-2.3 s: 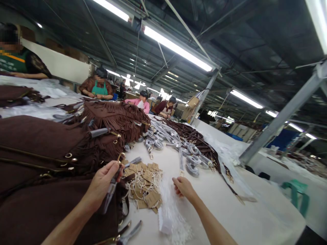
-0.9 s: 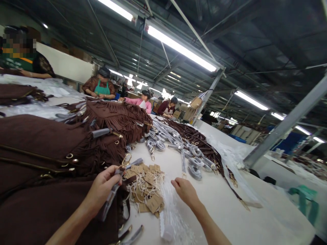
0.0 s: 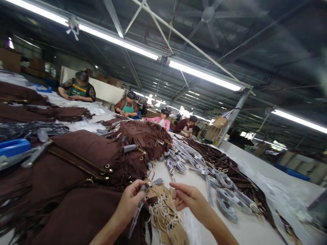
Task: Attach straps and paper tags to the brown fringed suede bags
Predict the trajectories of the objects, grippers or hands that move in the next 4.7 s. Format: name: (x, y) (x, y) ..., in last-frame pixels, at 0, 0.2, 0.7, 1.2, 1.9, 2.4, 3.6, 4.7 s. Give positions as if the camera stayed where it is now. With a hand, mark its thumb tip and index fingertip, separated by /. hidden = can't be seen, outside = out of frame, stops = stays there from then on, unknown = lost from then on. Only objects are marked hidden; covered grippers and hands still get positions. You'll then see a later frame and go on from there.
brown fringed suede bag: (92, 218) (92, 218) (92, 218) (92, 218) (92, 218) (92, 218) (108, 233) (107, 230)
coiled plastic-wrapped strap with gold clasps: (137, 212) (135, 216) (135, 217) (135, 225) (141, 227) (131, 244) outside outside
thin clear plastic loop fastener: (169, 186) (151, 195) (147, 194) (152, 191) (156, 184) (151, 186) (115, 190) hidden
left hand: (147, 192)/(149, 189) (147, 190)/(147, 192) (146, 194)/(150, 196) (153, 187)/(151, 197) (150, 176)/(148, 182) (128, 236)/(140, 203) (98, 201)/(99, 200) (59, 229)/(82, 227)
right hand: (173, 191)/(170, 187) (152, 197)/(155, 206) (145, 193)/(150, 198) (147, 197)/(151, 189) (164, 192)/(165, 186) (158, 182)/(153, 182) (116, 192)/(117, 188) (94, 212)/(86, 220)

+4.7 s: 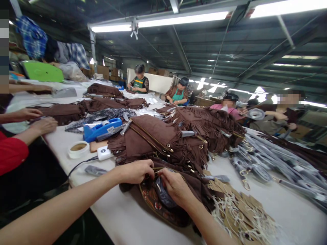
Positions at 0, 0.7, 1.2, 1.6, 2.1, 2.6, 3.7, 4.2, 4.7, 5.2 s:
brown fringed suede bag: (171, 194) (171, 191) (177, 189) (177, 187) (177, 185) (176, 186) (181, 187) stops
coiled plastic-wrapped strap with gold clasps: (165, 193) (173, 187) (180, 178) (174, 175) (167, 188) stops
left hand: (143, 176)/(155, 183) (144, 177)/(150, 181) (144, 176)/(148, 179) (145, 176)/(148, 179) (140, 177)/(148, 182) (140, 176)/(147, 181) (161, 174)/(157, 176) (159, 172)/(156, 175) (155, 165)/(152, 170) (154, 168)/(154, 175)
right hand: (162, 176)/(157, 179) (163, 179)/(160, 179) (154, 180)/(153, 183) (153, 179)/(152, 182) (151, 180)/(150, 181) (149, 180)/(148, 182) (168, 168)/(168, 168) (159, 167)/(157, 167) (162, 165)/(158, 167) (158, 167)/(153, 172)

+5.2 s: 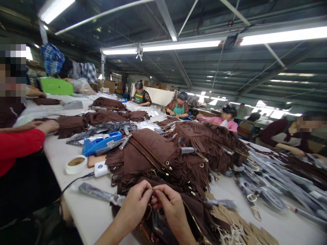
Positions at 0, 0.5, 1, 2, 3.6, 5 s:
brown fringed suede bag: (179, 215) (179, 215) (179, 215) (175, 215) (168, 212) (163, 215)
left hand: (151, 190)/(150, 198) (150, 191)/(150, 199) (150, 192)/(150, 199) (148, 192)/(149, 202) (138, 199)/(144, 207) outside
right hand: (155, 190)/(150, 194) (154, 192)/(149, 195) (154, 193)/(149, 197) (155, 193)/(149, 198) (170, 233)/(165, 233) outside/(214, 244)

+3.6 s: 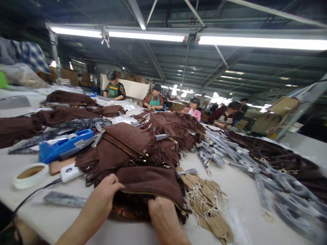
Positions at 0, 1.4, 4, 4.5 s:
brown fringed suede bag: (146, 191) (139, 193) stops
brown paper tag with string: hidden hidden (227, 174) (213, 167)
left hand: (117, 188)/(124, 194) (176, 220)/(181, 214) unknown
right hand: (150, 207)/(145, 208) (181, 205)/(180, 201) (234, 171)/(230, 175) (220, 162)/(217, 168)

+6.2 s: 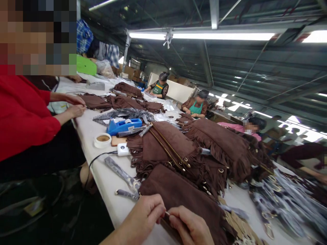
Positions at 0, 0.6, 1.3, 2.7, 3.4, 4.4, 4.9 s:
brown paper tag with string: hidden hidden (155, 227) hidden (156, 212) (153, 216) (152, 216)
left hand: (165, 207)/(161, 220) (147, 216)/(148, 218) (146, 208)/(145, 213) (130, 183)/(130, 183) (136, 191)/(136, 193) (135, 189)/(138, 191) (133, 197)/(135, 194)
right hand: (170, 217)/(167, 223) (156, 214)/(154, 221) (154, 205)/(148, 212) (143, 209)/(140, 209) (155, 187)/(156, 195) (147, 186)/(146, 193) (144, 191)/(143, 196)

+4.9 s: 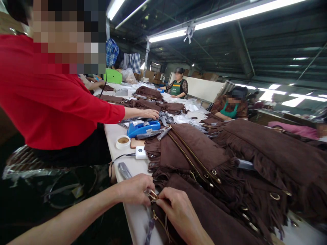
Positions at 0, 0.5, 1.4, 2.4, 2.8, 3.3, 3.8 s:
brown paper tag with string: (169, 235) (169, 236) hidden (162, 231) (161, 230) (165, 229) (170, 223)
right hand: (160, 201)/(158, 207) (163, 208)/(161, 210) (155, 202)/(151, 208) (157, 195)/(153, 198) (155, 194)/(153, 204) (161, 196)/(159, 200) (163, 210)/(159, 217)

